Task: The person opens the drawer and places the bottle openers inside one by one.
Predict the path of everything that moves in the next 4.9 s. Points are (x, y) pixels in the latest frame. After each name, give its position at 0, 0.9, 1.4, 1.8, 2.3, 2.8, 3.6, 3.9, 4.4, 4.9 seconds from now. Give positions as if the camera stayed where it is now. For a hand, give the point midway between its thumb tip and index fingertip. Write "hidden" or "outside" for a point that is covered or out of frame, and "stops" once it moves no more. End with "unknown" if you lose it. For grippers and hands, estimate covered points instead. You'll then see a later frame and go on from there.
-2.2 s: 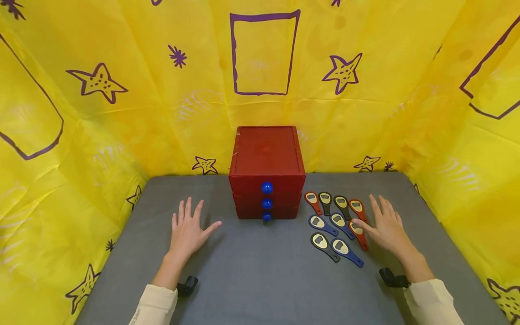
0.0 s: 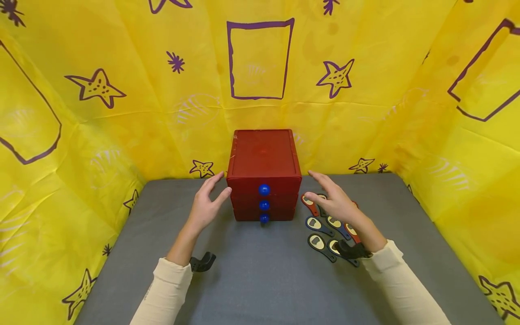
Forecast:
red drawer with blue knob: (264, 187) (264, 187) (264, 187) (265, 186) (265, 186) (265, 191) (266, 202) (266, 205) (267, 210) (267, 211)
left hand: (223, 181) (226, 170) (225, 171) stops
right hand: (306, 183) (294, 186) (272, 197) (260, 195) (259, 194) (261, 205) (261, 228) (263, 238) (263, 246) (264, 250)

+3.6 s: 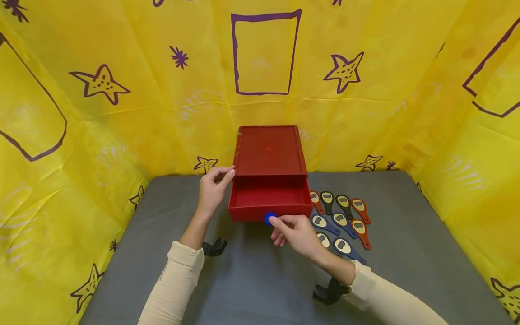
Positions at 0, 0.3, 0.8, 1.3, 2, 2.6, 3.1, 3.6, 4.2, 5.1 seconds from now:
red bottle opener: (361, 209) (361, 209) (361, 209) (361, 209) (361, 209) (361, 209) (360, 209) (360, 208) (363, 199) (357, 163)
right hand: (266, 227) (267, 237) (267, 246) (269, 250) (313, 253) (355, 212) (362, 218) (363, 218) (365, 207) (362, 171)

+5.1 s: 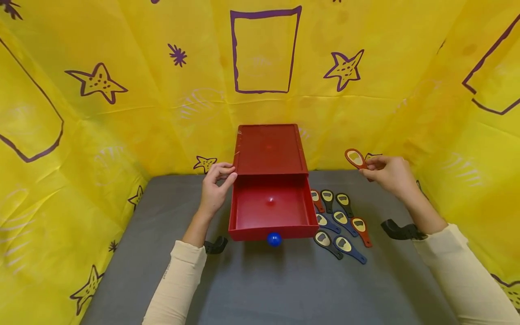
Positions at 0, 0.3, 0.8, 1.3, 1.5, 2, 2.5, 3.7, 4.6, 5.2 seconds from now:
red bottle opener: (358, 162) (344, 158) (304, 166) (264, 196) (258, 209) (251, 217) stops
right hand: (363, 169) (349, 165) (309, 174) (268, 202) (262, 212) (253, 219) (286, 189) (340, 196) (347, 214) (348, 213)

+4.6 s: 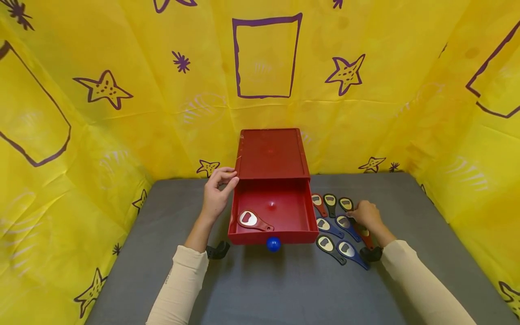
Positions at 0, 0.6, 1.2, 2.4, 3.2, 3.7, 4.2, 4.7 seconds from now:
black bottle opener: (348, 208) (348, 208) (347, 204) (336, 169) (310, 168) (283, 181) (269, 197) (266, 210)
right hand: (350, 218) (352, 217) (349, 211) (339, 176) (314, 176) (288, 189) (274, 205) (268, 211)

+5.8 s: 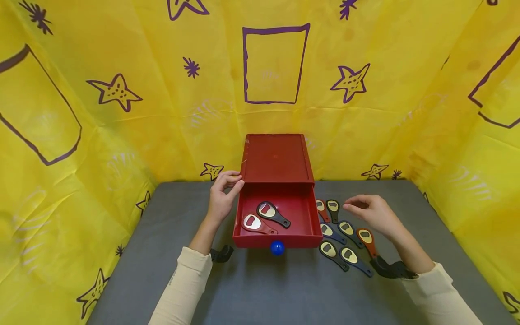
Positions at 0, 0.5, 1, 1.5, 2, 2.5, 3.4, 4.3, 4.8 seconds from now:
red bottle opener: (367, 240) (367, 240) (367, 240) (368, 239) (368, 239) (368, 238) (366, 225) (357, 206) (350, 186)
right hand: (343, 207) (360, 223) (370, 235) (373, 251) (371, 250) (371, 250) (369, 232) (362, 212) (354, 194)

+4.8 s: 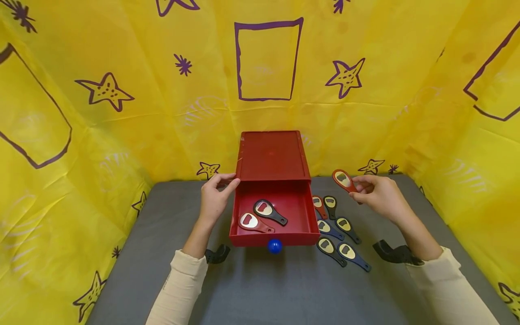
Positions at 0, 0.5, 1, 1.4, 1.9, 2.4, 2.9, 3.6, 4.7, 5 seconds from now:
red bottle opener: (346, 183) (323, 176) (298, 185) (285, 191) (286, 206) (289, 209) stops
right hand: (350, 191) (326, 184) (302, 191) (287, 197) (286, 207) (289, 204) (297, 207) (302, 218) (276, 265) (271, 260)

